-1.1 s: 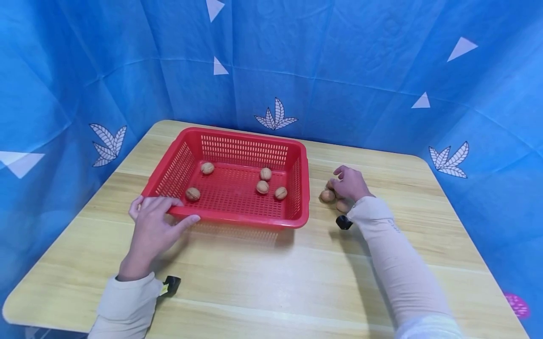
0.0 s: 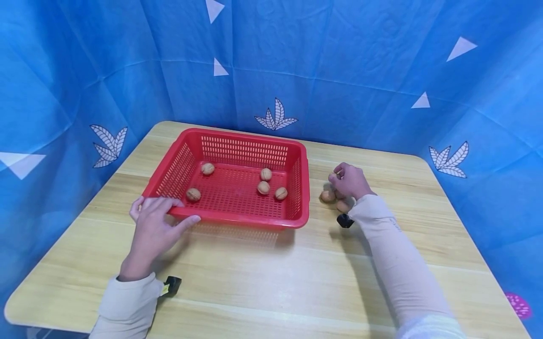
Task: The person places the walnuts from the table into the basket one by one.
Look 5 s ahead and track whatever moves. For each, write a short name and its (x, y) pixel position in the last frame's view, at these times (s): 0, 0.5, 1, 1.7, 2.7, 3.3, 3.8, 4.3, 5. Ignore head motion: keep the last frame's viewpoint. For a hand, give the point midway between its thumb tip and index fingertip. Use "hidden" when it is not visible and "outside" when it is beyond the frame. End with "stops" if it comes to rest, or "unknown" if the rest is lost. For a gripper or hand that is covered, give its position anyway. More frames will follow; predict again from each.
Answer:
light brown walnut: (333, 177) (327, 164) (308, 152) (276, 157) (283, 181) stops
light brown walnut: (327, 196) (327, 196) (327, 196) (327, 196) (327, 196) (327, 196) (327, 196) (326, 193) (330, 174)
right hand: (330, 175) (323, 161) (303, 151) (270, 157) (301, 154) (321, 177) (318, 196) (320, 195) (324, 177)

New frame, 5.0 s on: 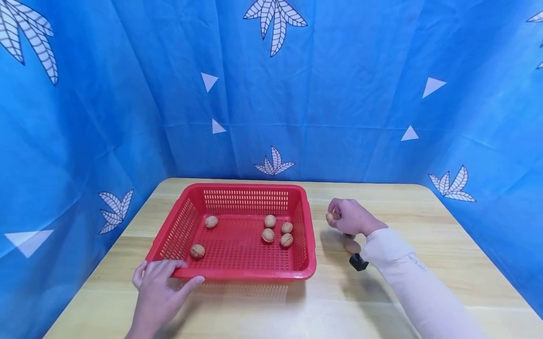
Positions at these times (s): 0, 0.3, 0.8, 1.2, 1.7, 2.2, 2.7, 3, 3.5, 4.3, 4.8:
light brown walnut: (331, 218) (327, 209) (308, 202) (289, 207) (285, 261) stops
light brown walnut: (350, 234) (350, 234) (350, 234) (350, 234) (350, 234) (350, 234) (350, 234) (350, 234) (349, 228) (312, 206) (289, 209)
right hand: (327, 218) (322, 209) (303, 205) (284, 207) (273, 211) (302, 207) (336, 220) (342, 228) (342, 226) (304, 209) (280, 209)

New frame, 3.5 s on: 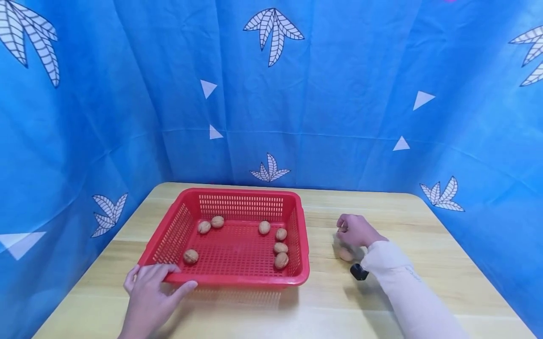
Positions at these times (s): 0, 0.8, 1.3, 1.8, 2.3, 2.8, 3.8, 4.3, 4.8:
light brown walnut: (342, 234) (306, 212) (283, 214) (238, 225) stops
light brown walnut: (346, 254) (346, 254) (346, 254) (346, 254) (346, 254) (346, 254) (324, 223) (297, 218) (256, 251)
right hand: (335, 233) (298, 215) (275, 215) (280, 214) (322, 225) (336, 245) (316, 224) (291, 219) (274, 221)

